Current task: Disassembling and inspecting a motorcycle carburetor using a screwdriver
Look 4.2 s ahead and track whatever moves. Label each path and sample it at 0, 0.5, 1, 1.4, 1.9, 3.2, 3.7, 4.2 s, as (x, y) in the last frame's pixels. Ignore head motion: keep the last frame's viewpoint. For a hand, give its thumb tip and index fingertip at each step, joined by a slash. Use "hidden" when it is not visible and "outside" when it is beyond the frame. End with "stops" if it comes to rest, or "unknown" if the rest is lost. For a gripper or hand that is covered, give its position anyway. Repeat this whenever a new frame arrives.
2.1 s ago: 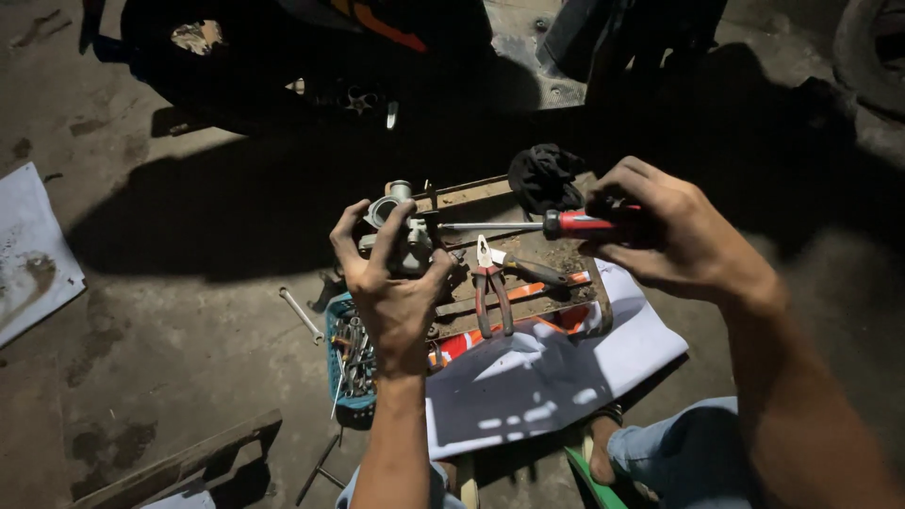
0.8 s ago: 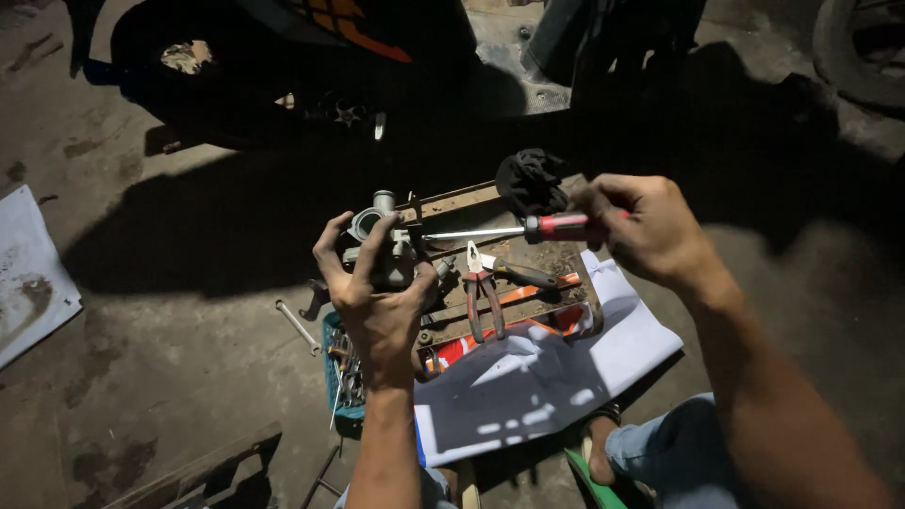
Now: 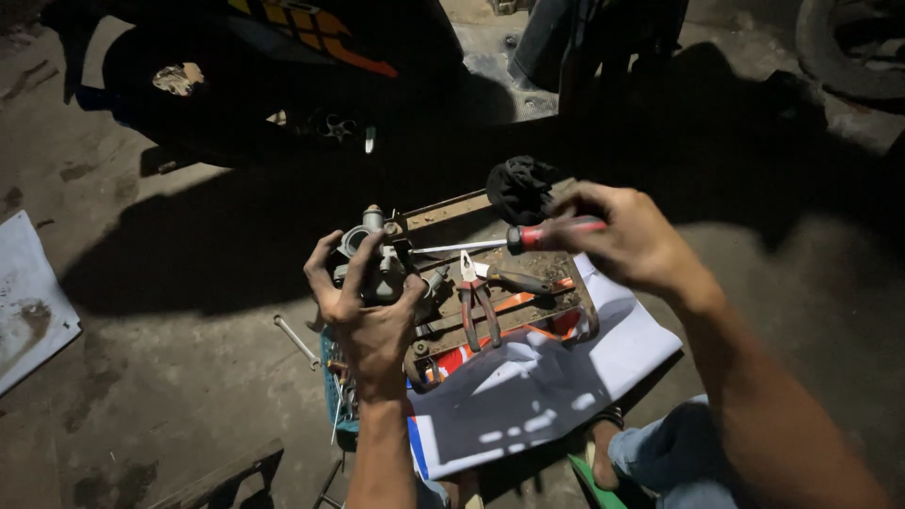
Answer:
red-handled screwdriver: (513, 240) (518, 248) (516, 250) (514, 258) (518, 258) (521, 263) (522, 270) (556, 231)
left hand: (411, 279)/(383, 233) (420, 284)/(389, 238) (420, 281)/(389, 235) (420, 284)/(389, 237) (421, 288)/(398, 242) (428, 286)/(403, 243) (427, 290)/(405, 248) (414, 269)/(342, 228)
right hand: (549, 247)/(549, 224) (555, 281)/(552, 223) (553, 273)/(537, 231) (546, 289)/(530, 236) (544, 286)/(533, 237) (537, 275)/(525, 237) (535, 277)/(528, 264) (568, 249)/(575, 239)

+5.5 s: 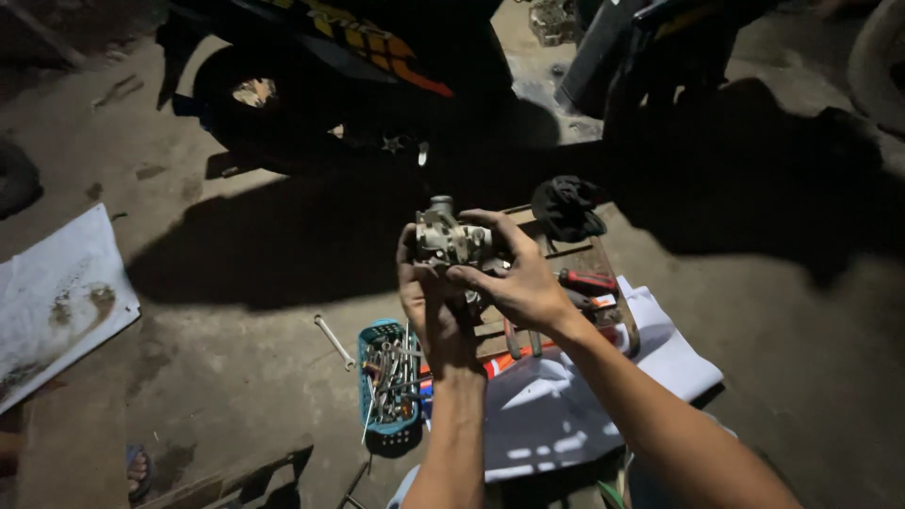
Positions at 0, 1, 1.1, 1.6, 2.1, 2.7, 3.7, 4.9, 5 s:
grey metal carburetor: (450, 242) (463, 248) (468, 245) (470, 243) (471, 246) (473, 244) (475, 254) (457, 263) (459, 262)
left hand: (428, 262)/(409, 229) (467, 271)/(405, 224) (487, 282)/(451, 250) (493, 282)/(435, 256) (502, 299)/(457, 283) (498, 300)/(467, 283) (448, 260)/(450, 247) (496, 272)/(414, 230) (496, 271)/(420, 225)
right hand: (449, 277)/(458, 214) (479, 269)/(492, 190) (483, 267)/(496, 193) (490, 280)/(500, 192) (490, 284)/(498, 196) (500, 280)/(505, 195) (494, 290)/(493, 217) (493, 275)/(487, 229) (493, 269)/(489, 225)

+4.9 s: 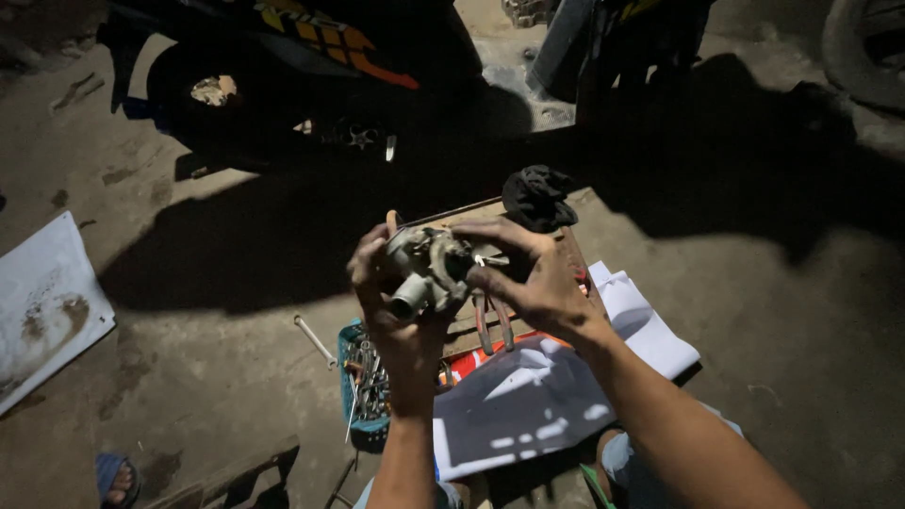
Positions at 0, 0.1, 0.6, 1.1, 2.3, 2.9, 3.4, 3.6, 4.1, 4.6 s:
grey metal carburetor: (427, 269) (429, 268) (426, 274) (436, 277) (442, 274) (448, 275) (445, 274) (452, 276) (445, 274) (440, 277)
left hand: (468, 276)/(380, 237) (468, 274)/(386, 232) (459, 277)/(376, 250) (472, 285)/(390, 253) (483, 286)/(407, 246) (484, 283)/(417, 246) (492, 293)/(419, 233) (493, 290)/(428, 237) (494, 281)/(413, 239) (484, 298)/(406, 249)
right hand: (464, 279)/(457, 231) (464, 273)/(459, 228) (464, 274)/(463, 247) (483, 278)/(480, 250) (495, 278)/(489, 240) (499, 287)/(490, 251) (498, 278)/(495, 255) (494, 288)/(492, 255) (495, 281)/(488, 247) (488, 275)/(484, 251)

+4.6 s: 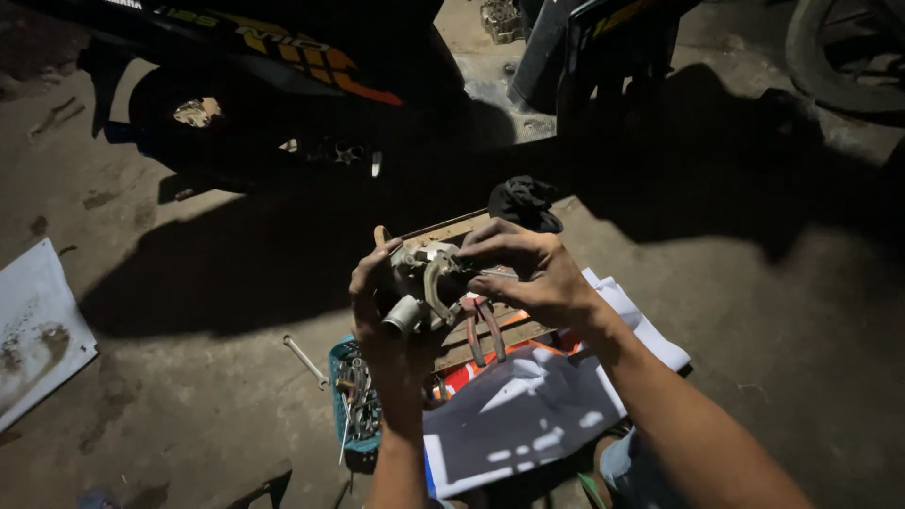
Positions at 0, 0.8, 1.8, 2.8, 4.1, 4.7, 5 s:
grey metal carburetor: (423, 286) (439, 285) (431, 283) (419, 282) (422, 276) (416, 281) (440, 299)
left hand: (467, 305)/(387, 259) (463, 282)/(413, 250) (476, 290)/(404, 253) (461, 300)/(388, 248) (471, 298)/(395, 242) (451, 308)/(402, 243) (459, 325)/(435, 255)
right hand: (469, 281)/(465, 258) (482, 299)/(481, 269) (469, 285)/(471, 265) (467, 287)/(463, 262) (469, 281)/(464, 254) (467, 281)/(462, 268) (469, 294)/(464, 241)

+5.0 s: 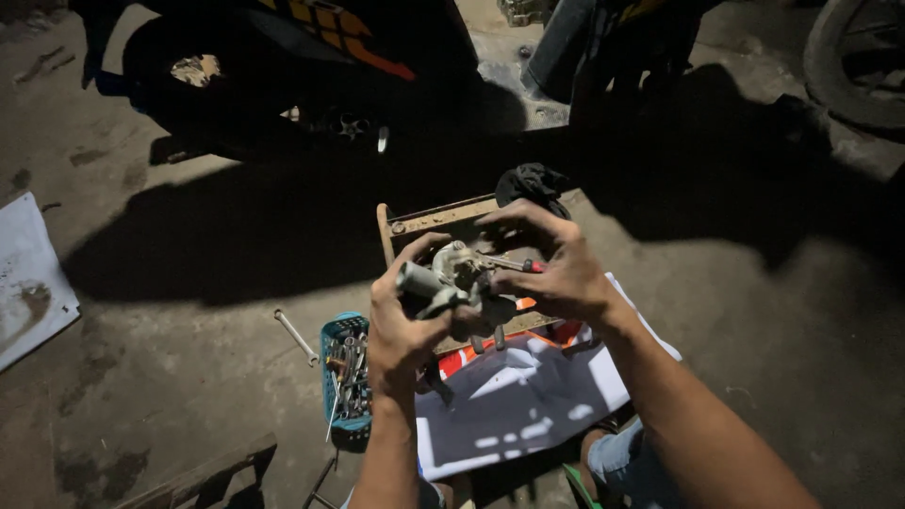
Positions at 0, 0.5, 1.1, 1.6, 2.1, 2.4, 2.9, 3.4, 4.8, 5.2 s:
grey metal carburetor: (455, 286) (444, 267) (494, 238) (498, 244) (480, 258) (469, 266) (482, 260) (474, 269) stops
left hand: (473, 313)/(452, 240) (404, 294)/(426, 220) (502, 285)/(459, 244) (497, 299)/(461, 262) (496, 307)/(441, 264) (475, 291)/(436, 282) (487, 317)/(447, 296) (444, 303)/(409, 285) (439, 302)/(436, 278) (450, 302)/(440, 285)
right hand: (486, 282)/(484, 227) (447, 317)/(454, 224) (487, 261)/(549, 231) (475, 299)/(548, 252) (471, 320)/(528, 269) (475, 321)/(521, 274) (474, 303)/(546, 258) (467, 313)/(538, 269) (461, 310)/(539, 251) (462, 308)/(539, 252)

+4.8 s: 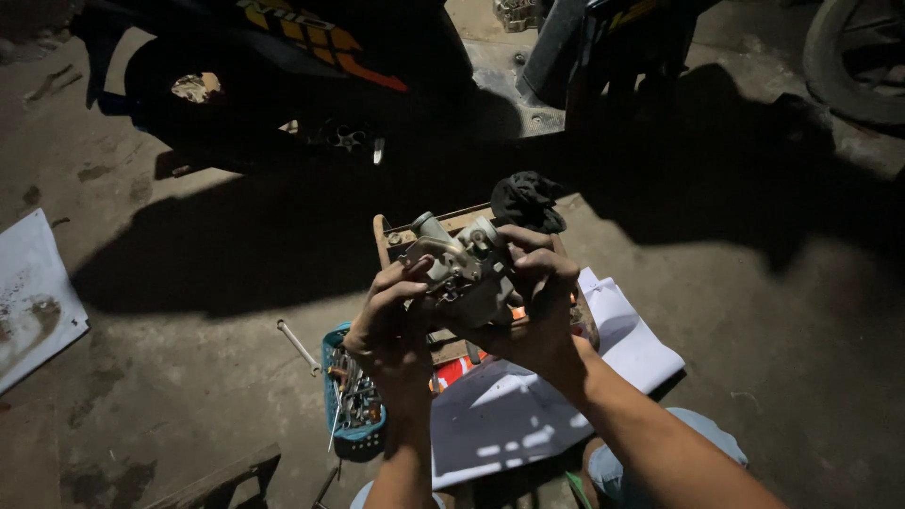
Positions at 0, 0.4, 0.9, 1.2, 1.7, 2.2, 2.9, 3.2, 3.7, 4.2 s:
left hand: (432, 312)/(427, 288) (443, 311)/(431, 295) (456, 311)/(444, 301) (439, 302)/(437, 290) (428, 304)/(426, 288) (432, 302)/(427, 292) (434, 299)/(424, 293) (434, 308)/(425, 297) (433, 316)/(426, 299) (448, 318)/(438, 313)
right hand: (453, 320)/(527, 260) (454, 317)/(528, 260) (456, 323)/(531, 261) (457, 320)/(528, 261) (450, 322)/(521, 263) (450, 329)/(510, 268) (449, 321)/(501, 265) (453, 325)/(501, 267) (452, 324)/(502, 265) (459, 339)/(525, 284)

